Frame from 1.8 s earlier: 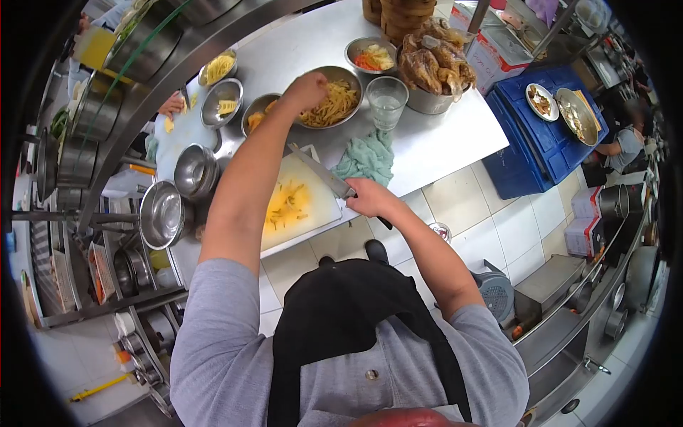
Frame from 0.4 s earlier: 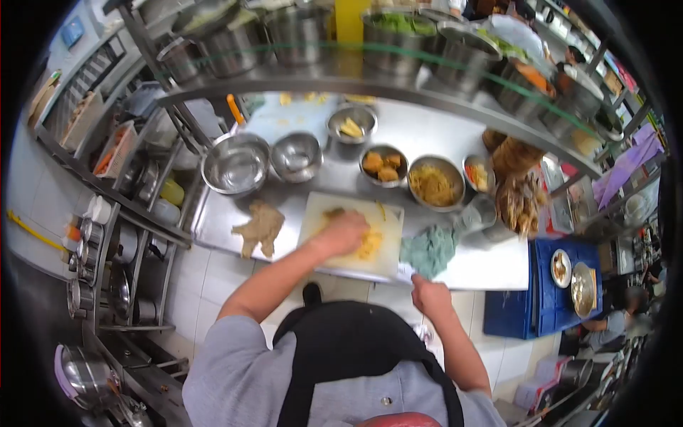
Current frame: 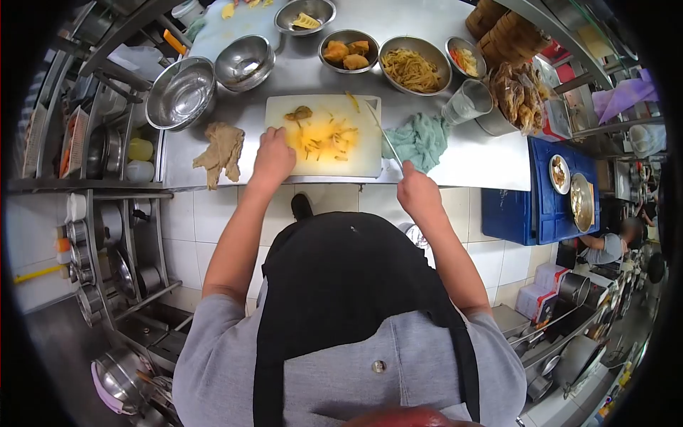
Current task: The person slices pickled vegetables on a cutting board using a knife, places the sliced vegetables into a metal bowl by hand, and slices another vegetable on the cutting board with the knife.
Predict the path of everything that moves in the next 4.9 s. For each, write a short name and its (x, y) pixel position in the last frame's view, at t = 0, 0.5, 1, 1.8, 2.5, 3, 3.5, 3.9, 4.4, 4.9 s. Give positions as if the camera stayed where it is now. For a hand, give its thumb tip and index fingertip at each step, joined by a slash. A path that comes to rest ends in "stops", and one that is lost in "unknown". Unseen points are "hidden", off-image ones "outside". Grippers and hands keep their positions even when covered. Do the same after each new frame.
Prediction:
black-handled kitchen knife: (394, 152) (383, 150) (378, 155) (366, 174) (357, 172) (408, 137) (436, 130) (436, 118) (415, 159) (404, 163)
bunch of shredded pickled vegetable strips: (327, 142) (336, 137) (330, 138) (338, 138) (336, 133) (392, 79) (411, 68) hidden hidden hidden
left hand: (286, 147)/(283, 134) (317, 122)/(322, 105) (306, 151)/(300, 128) (337, 142)/(326, 116) (333, 142)/(327, 119) (381, 79)/(379, 61) (416, 53)/(416, 47) (415, 59)/(413, 55) (342, 120)/(339, 118) (357, 81)/(348, 79)
right hand: (404, 181)/(407, 172) (396, 180)/(395, 171) (387, 190)/(389, 181) (371, 195)/(373, 188) (365, 195)/(368, 189) (407, 150)/(402, 140) (431, 139)/(428, 137) (431, 126)/(427, 124) (414, 180)/(407, 167) (405, 179)/(400, 169)

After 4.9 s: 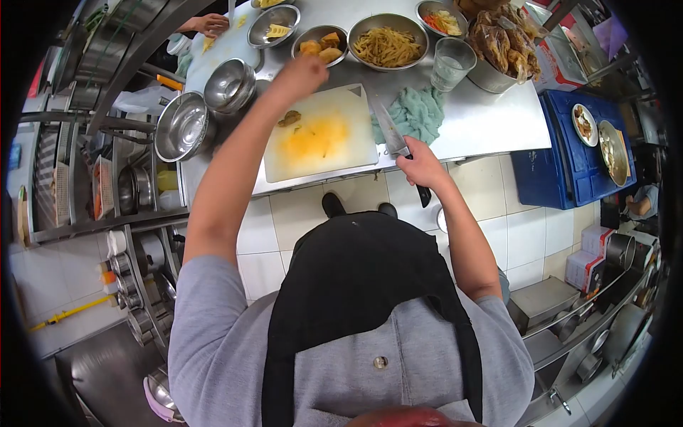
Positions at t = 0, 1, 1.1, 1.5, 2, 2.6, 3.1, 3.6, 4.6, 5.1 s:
black-handled kitchen knife: (397, 143) (398, 135) (398, 135) (399, 139) (397, 137) (389, 144) (362, 157) (362, 156) (346, 155) (342, 158)
olive-brown pickled vegetable piece: (289, 118) (289, 118) (289, 118) (289, 118) (289, 118) (279, 121) (286, 135) (293, 128) (301, 115) (311, 110)
left hand: (326, 75)/(319, 75) (319, 144)/(317, 140) (317, 141)/(316, 138) (332, 75)/(330, 78) (283, 56)/(279, 56) (303, 126)/(303, 115) (311, 142)/(313, 132) (316, 136)/(315, 128) stops
right hand: (400, 159)/(395, 150) (402, 153)/(396, 145) (402, 153)/(396, 145) (402, 153)/(397, 146) (402, 153)/(396, 145) (394, 162)/(392, 153) (373, 177)/(377, 168) (374, 175)/(378, 166) (359, 185)/(362, 176) (357, 189)/(357, 180)

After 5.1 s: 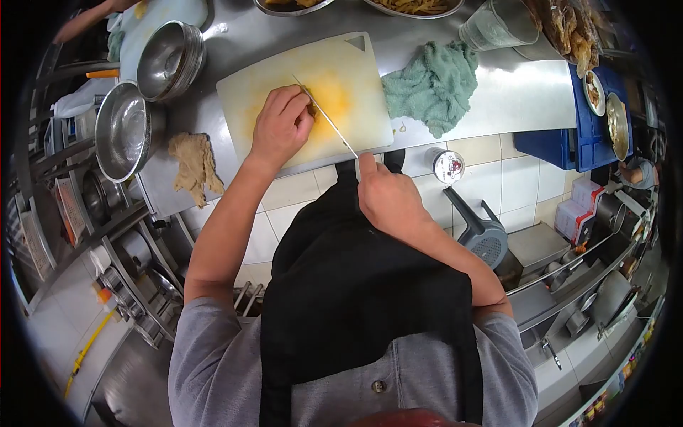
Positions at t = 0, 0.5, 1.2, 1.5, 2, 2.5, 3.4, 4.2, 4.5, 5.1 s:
black-handled kitchen knife: (346, 143) (351, 156) (363, 165) (355, 158) (339, 138) (353, 154) (364, 162) (326, 125) (363, 164) (345, 146)
right hand: (370, 185)/(370, 174) (362, 189)/(369, 178) (383, 207)/(387, 197) (372, 199)/(378, 190) (363, 180)/(363, 168) (371, 198)/(377, 187) (384, 206)/(388, 195) (351, 164)/(350, 150) (392, 207)/(390, 195) (371, 185)/(369, 174)

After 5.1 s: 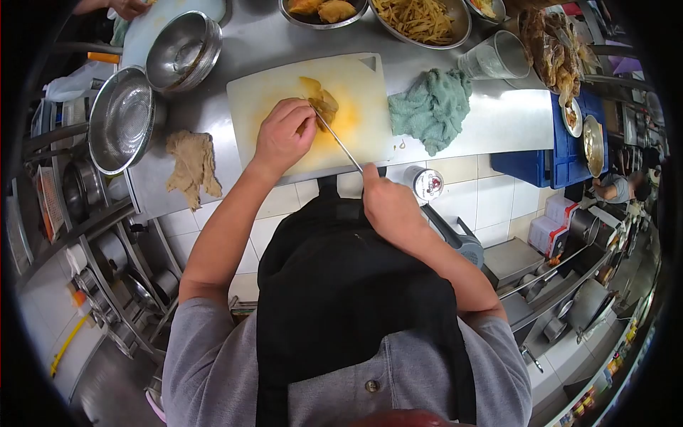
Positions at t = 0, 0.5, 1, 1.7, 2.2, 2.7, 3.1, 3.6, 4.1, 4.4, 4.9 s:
black-handled kitchen knife: (352, 158) (364, 172) (353, 162) (358, 165) (355, 166) (354, 162) (354, 165) (374, 167) (367, 170) (353, 161) (352, 163)
olive-brown pickled vegetable piece: (321, 107) (321, 107) (321, 107) (319, 107) (319, 107) (319, 107) (319, 107) (318, 109) (313, 112) (305, 116) (301, 118)
right hand: (374, 195)/(373, 184) (389, 209)/(389, 199) (376, 199)/(377, 187) (380, 202)/(383, 192) (377, 199)/(376, 188) (379, 202)/(378, 187) (374, 197)/(374, 185) (392, 209)/(399, 198) (385, 205)/(390, 192) (373, 192)/(377, 175) (375, 194)/(376, 179)

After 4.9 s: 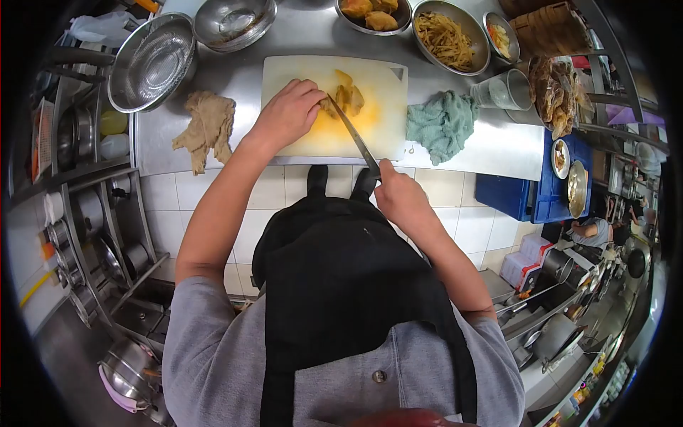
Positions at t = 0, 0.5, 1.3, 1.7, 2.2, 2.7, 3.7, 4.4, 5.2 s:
black-handled kitchen knife: (367, 156) (367, 155) (358, 137) (367, 149) (371, 158) (352, 132) (359, 142) (357, 138) (391, 147)
left hand: (316, 107)/(322, 95) (318, 105)/(325, 94) (320, 106)/(325, 96) (320, 106)/(323, 98) (320, 106)/(323, 99) (319, 106)/(323, 99) (318, 106)/(320, 101) (315, 106)/(318, 100) (322, 93)/(322, 82)
right hand: (382, 188)/(386, 174) (380, 185)/(384, 173) (380, 173)/(379, 162) (388, 181)/(388, 172) (391, 190)/(390, 177) (375, 167)/(373, 154) (380, 173)/(379, 161) (382, 169)/(379, 158) (401, 181)/(405, 167)

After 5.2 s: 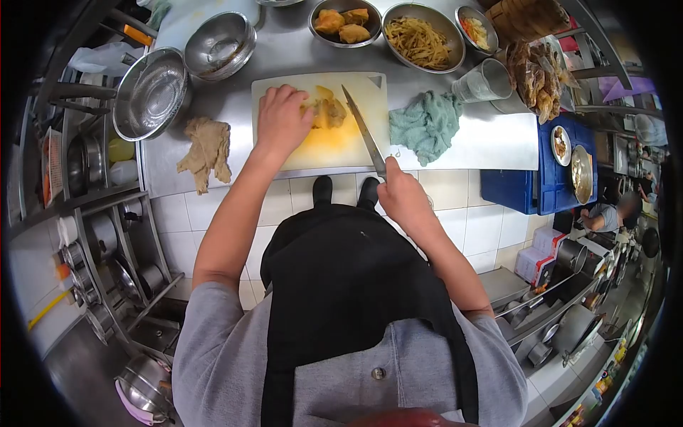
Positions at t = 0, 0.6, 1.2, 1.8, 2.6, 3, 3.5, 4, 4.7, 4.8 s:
black-handled kitchen knife: (375, 153) (385, 156) (383, 163) (340, 161) (339, 150) (336, 148) (333, 161) (330, 158) (329, 159) (317, 149)
olive-brown pickled vegetable piece: (322, 111) (335, 109) (318, 110) (270, 129) (263, 141) (283, 135) stops
left hand: (305, 109)/(304, 99) (329, 113)/(327, 107) (310, 106)/(307, 96) (261, 135)/(259, 131) (255, 150)/(253, 145) (272, 138)/(269, 133) (278, 136)/(279, 125) (285, 142)/(285, 131) stops
right hand: (387, 184)/(390, 170) (394, 189)/(399, 172) (395, 190)/(398, 176) (359, 183)/(358, 172) (361, 173)/(359, 165) (358, 170)/(356, 164) (357, 182)/(356, 174) (358, 182)/(353, 174) (357, 183)/(352, 173) (346, 174)/(340, 166)

